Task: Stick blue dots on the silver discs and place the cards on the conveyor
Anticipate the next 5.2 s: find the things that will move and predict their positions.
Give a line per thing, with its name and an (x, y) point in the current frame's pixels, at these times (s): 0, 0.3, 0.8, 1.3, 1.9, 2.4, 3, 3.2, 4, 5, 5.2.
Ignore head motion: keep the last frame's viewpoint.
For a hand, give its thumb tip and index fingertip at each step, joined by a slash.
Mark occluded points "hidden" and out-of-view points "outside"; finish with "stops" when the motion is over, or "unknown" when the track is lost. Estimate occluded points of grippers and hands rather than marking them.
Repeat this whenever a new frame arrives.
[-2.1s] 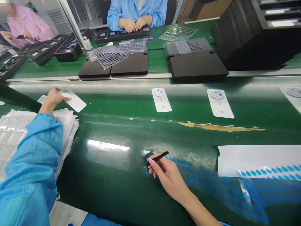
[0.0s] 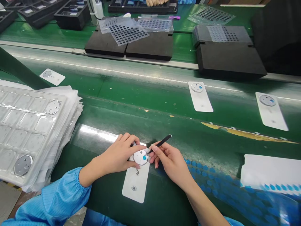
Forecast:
white card with silver disc: (137, 175) (136, 174) (137, 174) (136, 174) (136, 174) (137, 173) (138, 172) (139, 172) hidden (228, 157) (233, 163)
blue dot sticker: (144, 158) (145, 158) (145, 158) (145, 158) (144, 158) (145, 158) (145, 158) (145, 159) (247, 93) (235, 100) (239, 103)
right hand: (151, 145)/(149, 151) (152, 146)/(150, 150) (152, 144)/(150, 149) (152, 144)/(150, 151) (152, 144)/(150, 150) (151, 145)/(150, 150) (152, 147)/(151, 150) (154, 149)/(152, 150) (261, 130)/(263, 107) (244, 142)/(263, 120) (248, 144)/(262, 123)

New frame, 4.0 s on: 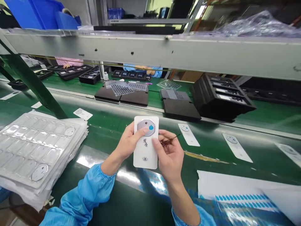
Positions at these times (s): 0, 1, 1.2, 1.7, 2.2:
black tweezers: (169, 140) (170, 148) stops
right hand: (154, 138)/(158, 132) (153, 142)/(157, 135) stops

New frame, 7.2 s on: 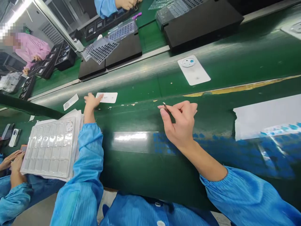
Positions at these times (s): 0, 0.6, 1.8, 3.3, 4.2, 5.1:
black tweezers: (168, 112) (166, 123) (152, 130) (152, 130) (152, 130) (162, 130)
white card with silver disc: (107, 97) (108, 96) (138, 155) stops
left hand: (105, 98)/(92, 96) (108, 97)/(100, 90) (139, 154)/(143, 138) (138, 150)/(144, 138) (138, 150)/(145, 138) (140, 153)/(138, 139)
right hand: (163, 111)/(159, 110) (159, 125)/(158, 129) (144, 133)/(148, 137) (144, 133)/(148, 136) (144, 133)/(147, 136) (154, 132)/(152, 134)

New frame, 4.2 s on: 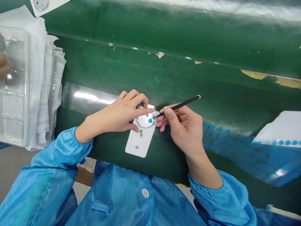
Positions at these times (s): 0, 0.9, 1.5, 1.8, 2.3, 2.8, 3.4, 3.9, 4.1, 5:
black tweezers: (179, 106) (213, 115) (181, 112) (184, 115) (180, 117) (160, 131) (190, 101) (282, 55) (258, 91) (198, 110)
white card with silver disc: (142, 132) (146, 136) (166, 134) (167, 138) (161, 125) (142, 121) (166, 80) outside stops
white card with silver disc: (48, 6) (48, 6) (48, 6) (48, 6) (48, 6) (48, 6) (48, 6) outside outside (144, 139)
blue dot sticker: (150, 121) (153, 123) (168, 115) (168, 111) (167, 104) (169, 77) (172, 38) outside stops
left hand: (138, 125)/(153, 113) (143, 131)/(146, 113) (161, 129)/(153, 106) (164, 134)/(156, 109) (163, 119)/(151, 95) (147, 102)/(129, 95) (132, 45)/(119, 39) (92, 17)/outside (87, 3)/outside (140, 130)/(151, 111)
right hand: (164, 107)/(161, 112) (195, 113)/(181, 114) (165, 116)/(162, 121) (166, 117)/(169, 127) (162, 121)/(158, 117) (146, 128)/(144, 121) (177, 99)/(168, 108) (289, 45)/(242, 56) (265, 87)/(224, 88) (187, 111)/(179, 114)

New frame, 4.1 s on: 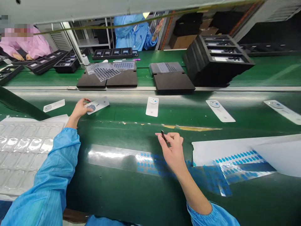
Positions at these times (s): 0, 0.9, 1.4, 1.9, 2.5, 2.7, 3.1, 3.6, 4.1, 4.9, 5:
black tweezers: (164, 137) (150, 149) (141, 149) (141, 148) (141, 151) (144, 154) (138, 152) (140, 153) (134, 165) stops
white card with silver disc: (97, 105) (124, 173) (124, 171) (124, 170) (124, 170) (125, 169) (126, 163) (129, 164) (120, 158) stops
blue dot sticker: hidden (138, 158) (128, 159) (128, 160) (128, 159) (127, 158) (128, 155) hidden hidden (124, 153) (124, 152)
left hand: (96, 110)/(90, 103) (125, 171)/(129, 154) (125, 170)/(130, 156) (126, 168)/(131, 155) (126, 170)/(130, 153) (125, 170)/(127, 153) (130, 164)/(125, 151) (132, 162)/(127, 151) (126, 151)/(122, 150) (126, 153)/(119, 153) (126, 152)/(119, 153)
right hand: (161, 136)/(156, 137) (144, 151)/(144, 154) (133, 151)/(135, 154) (133, 151)/(135, 154) (134, 154)/(134, 156) (136, 155)/(136, 157) (132, 156)/(132, 155) (132, 156)/(133, 159) (128, 163)/(127, 165) stops

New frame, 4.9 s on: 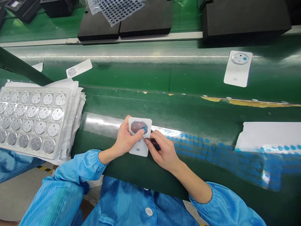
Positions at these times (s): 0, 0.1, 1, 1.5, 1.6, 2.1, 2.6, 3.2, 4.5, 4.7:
black tweezers: (154, 144) (154, 143) (193, 73) (197, 109) (197, 114) (177, 131) (176, 132) (162, 124) (163, 127) (170, 137)
white card with silver disc: (140, 136) (140, 136) (184, 55) stops
white card with silver disc: (79, 68) (79, 68) (79, 67) (85, 68) (85, 67) (100, 54) (142, 148) (137, 144) (139, 144) (140, 146)
blue dot sticker: (145, 129) (145, 128) (192, 40) (194, 48) stops
blue dot sticker: hidden hidden hidden hidden hidden hidden (160, 141) (147, 137) stops
left hand: (148, 129)/(136, 128) (147, 128)/(136, 127) (90, 67)/(79, 64) (93, 64)/(75, 65) (94, 64)/(76, 64) (97, 59)/(82, 50) (139, 141)/(146, 126) (138, 148)/(147, 130) (139, 145)/(144, 129) (139, 145)/(141, 130)
right hand: (147, 140)/(143, 140) (147, 140)/(144, 140) (189, 66)/(185, 82) (193, 108)/(182, 106) (193, 112)/(182, 108) (171, 131)/(165, 133) (171, 131)/(166, 135) (153, 124)/(154, 130) (153, 130)/(152, 133) (157, 135)/(155, 137)

